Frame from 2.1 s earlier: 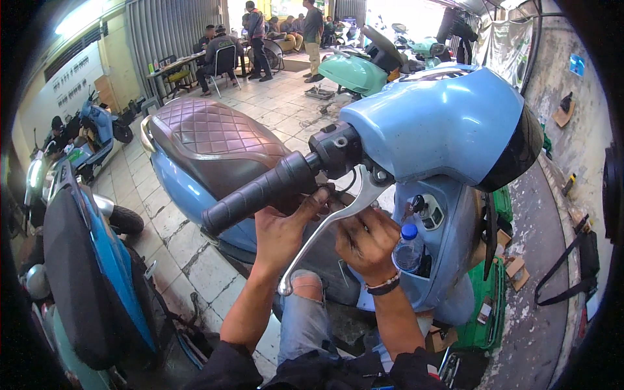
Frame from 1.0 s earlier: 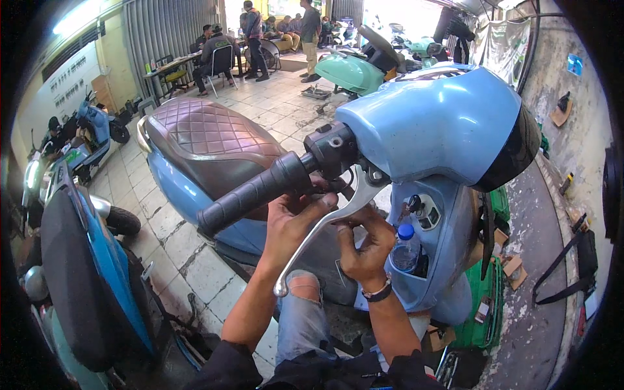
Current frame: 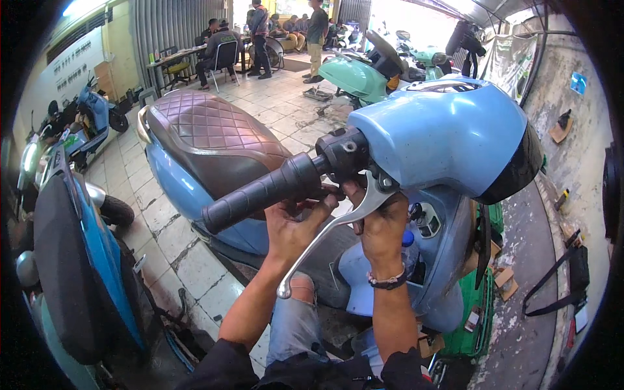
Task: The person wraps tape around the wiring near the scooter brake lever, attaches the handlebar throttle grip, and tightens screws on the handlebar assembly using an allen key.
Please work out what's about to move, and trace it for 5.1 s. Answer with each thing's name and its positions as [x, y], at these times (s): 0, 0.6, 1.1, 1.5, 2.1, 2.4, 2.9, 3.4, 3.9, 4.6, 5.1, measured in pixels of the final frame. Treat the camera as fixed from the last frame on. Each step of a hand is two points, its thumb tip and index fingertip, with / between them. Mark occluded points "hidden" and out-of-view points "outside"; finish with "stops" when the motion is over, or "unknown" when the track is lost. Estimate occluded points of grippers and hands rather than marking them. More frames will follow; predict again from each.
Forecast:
black tape roll: hidden hidden hidden hidden hidden hidden hidden hidden hidden [390, 299] [375, 302]
small black switch with wiring: [322, 194] [324, 194] [324, 196] [331, 198] [329, 195] [329, 190] [328, 193] [329, 196] [335, 194] [343, 195] [336, 196]
left hand: [331, 197]/[323, 179] [338, 198]/[330, 181] [337, 194]/[332, 182] [334, 194]/[328, 183] [341, 194]/[333, 181] [331, 195]/[327, 181] [332, 200]/[323, 185] [338, 204]/[331, 185] [346, 204]/[342, 188] [363, 206]/[350, 188] [350, 203]/[345, 195]
right hand: [349, 186]/[348, 185] [357, 184]/[355, 185] [374, 192]/[359, 187] [359, 206]/[358, 211] [352, 224]/[359, 219] [351, 220]/[353, 216] [370, 205]/[357, 201] [380, 197]/[349, 187] [383, 210]/[371, 215] [378, 276]/[367, 265] [365, 283]/[358, 274]

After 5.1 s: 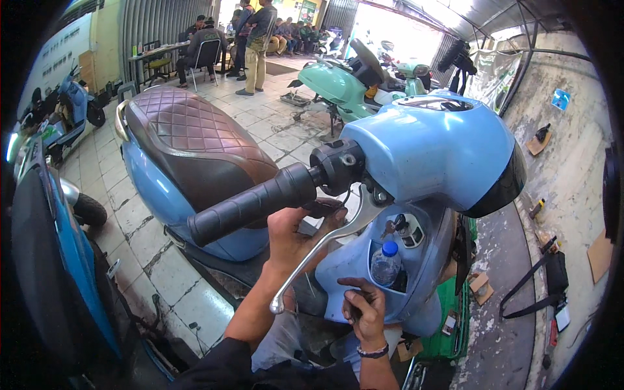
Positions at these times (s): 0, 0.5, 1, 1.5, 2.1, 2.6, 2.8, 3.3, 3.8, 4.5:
black throttle grip: [253, 203] [253, 203] [253, 203] [253, 203] [243, 198] [277, 201] [319, 222] [500, 255] [417, 242] [369, 231]
light blue scooter handlebar assembly: [434, 152] [434, 152] [434, 152] [434, 152] [434, 152] [441, 161] [455, 196] [508, 164] [528, 159] [483, 140]
black tape roll: [355, 309] [359, 316] [359, 311] [357, 317] [407, 323] [302, 294] [302, 294] [302, 294] [302, 294] hidden
silver allen key: [310, 285] [310, 285] [310, 285] [310, 285] [310, 285] [310, 285] [310, 285] [304, 277] [300, 271] [298, 278]
small black switch with wiring: [324, 207] [317, 206] [318, 202] [319, 201] [311, 196] stops
left hand: [337, 214]/[332, 205] [344, 233]/[346, 224] [338, 210]/[334, 200] [332, 209]/[334, 197] [159, 205]/[180, 170] [127, 168]/[200, 115] [144, 207]/[281, 118] [536, 324]/[563, 153] [347, 262]/[378, 131] [410, 222]/[420, 150]
right hand: [348, 292]/[340, 283] [349, 303]/[342, 297] [346, 308]/[340, 301] [350, 313]/[344, 308] [401, 310]/[423, 299] [405, 261]/[444, 244] [403, 256]/[443, 239] [311, 276]/[312, 273] [301, 280]/[299, 282] [297, 290]/[302, 286]

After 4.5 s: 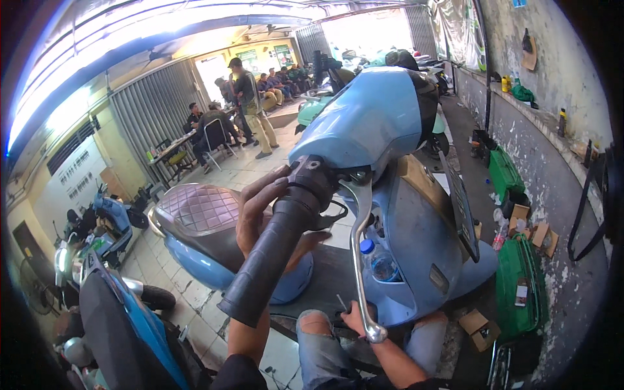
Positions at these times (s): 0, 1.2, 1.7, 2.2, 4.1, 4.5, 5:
black throttle grip: [268, 255] [317, 253] [462, 175] [518, 129] [466, 137] [499, 138] [497, 143]
light blue scooter handlebar assembly: [369, 119] [344, 121] [352, 124] [380, 117] [339, 119] stops
silver allen key: [342, 303] outside [565, 139] [537, 69] [580, 161] [586, 133] [545, 235]
left hand: [332, 234]/[284, 179] [360, 220]/[278, 165] [414, 187]/[345, 131] [351, 219]/[345, 204] [412, 162]/[413, 86] [411, 154]/[403, 93] [409, 156]/[396, 97]
right hand: [344, 314]/[350, 310] [401, 378]/[398, 367] [563, 145]/[546, 134] [546, 106]/[535, 112] [540, 171]/[551, 136] [557, 158]/[567, 191] [514, 183]/[541, 146]

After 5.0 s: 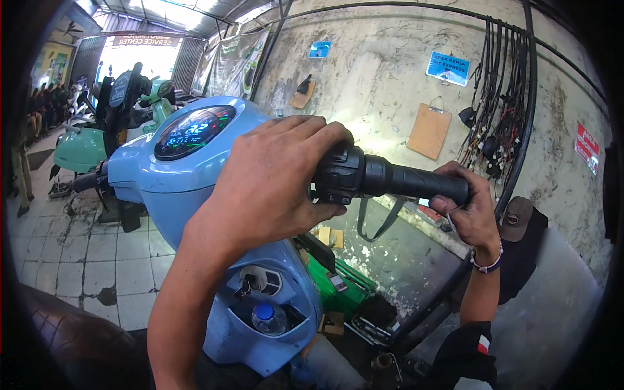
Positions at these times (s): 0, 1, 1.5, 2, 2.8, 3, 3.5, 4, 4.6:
silver allen key: [450, 220] [462, 193] [454, 187] [457, 186] [460, 181] [460, 179] [459, 180] [423, 191] [378, 204]
left hand: [335, 201]/[344, 142] [353, 199]/[353, 165] [308, 207]/[359, 154] [322, 199]/[363, 159] [370, 201]/[361, 162] [372, 202]/[359, 164] [362, 201]/[357, 163] [363, 201]/[358, 166] [361, 173]/[353, 161]
right hand: [425, 203]/[433, 180] [441, 188]/[439, 189] [439, 189]/[438, 188] [440, 189]/[440, 193] [443, 186]/[442, 194] [443, 187]/[443, 194] [442, 189]/[442, 196] [449, 178]/[442, 186] [368, 219]/[370, 205]

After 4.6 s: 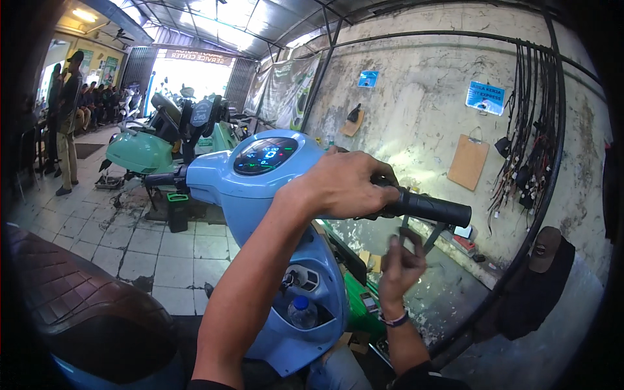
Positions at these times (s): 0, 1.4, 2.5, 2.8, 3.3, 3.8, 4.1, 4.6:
silver allen key: [405, 224] [405, 236] [413, 236] [402, 240] [395, 237] [389, 231] [380, 229] [418, 221]
left hand: [387, 196]/[384, 188] [394, 200]/[386, 189] [390, 199]/[385, 188] [386, 199]/[382, 183] [384, 214]/[381, 186] [387, 219]/[383, 188] stops
right hand: [395, 235]/[399, 225] [373, 219]/[366, 216] [374, 217]/[375, 212] [371, 220]/[371, 212] [363, 223]/[358, 216] [355, 219]/[354, 237] [355, 217]/[354, 235] [355, 219]/[353, 222]

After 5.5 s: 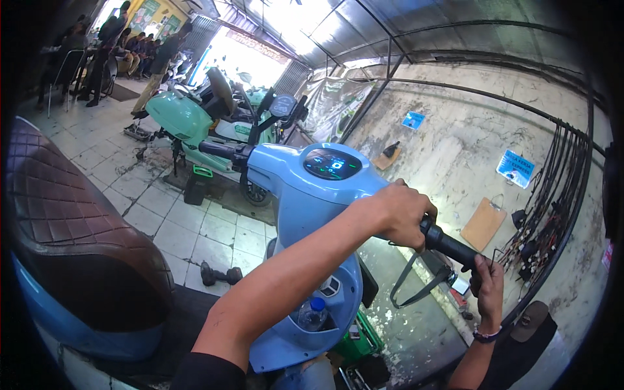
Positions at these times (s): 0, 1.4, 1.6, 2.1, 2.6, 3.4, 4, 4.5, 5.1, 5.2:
silver allen key: [493, 257] hidden [415, 275] [413, 259] [407, 253] [408, 265] [396, 261] [394, 266] [399, 260] [395, 264]
left hand: [416, 247]/[421, 227] [428, 232]/[424, 221] [424, 234]/[424, 223] [423, 235]/[423, 221] [438, 243]/[425, 221] [444, 243]/[429, 226] [442, 246]/[428, 222] [440, 244]/[424, 222] [424, 239]/[427, 218] [425, 240]/[428, 219]
right hand: [477, 258]/[469, 270] [405, 302]/[398, 298] [412, 289]/[407, 287] [419, 270]/[413, 266] [409, 273]/[408, 265] [410, 274]/[412, 267] [394, 281]/[395, 268] [394, 277]/[391, 265] [402, 270]/[388, 263] [400, 267]/[387, 260]

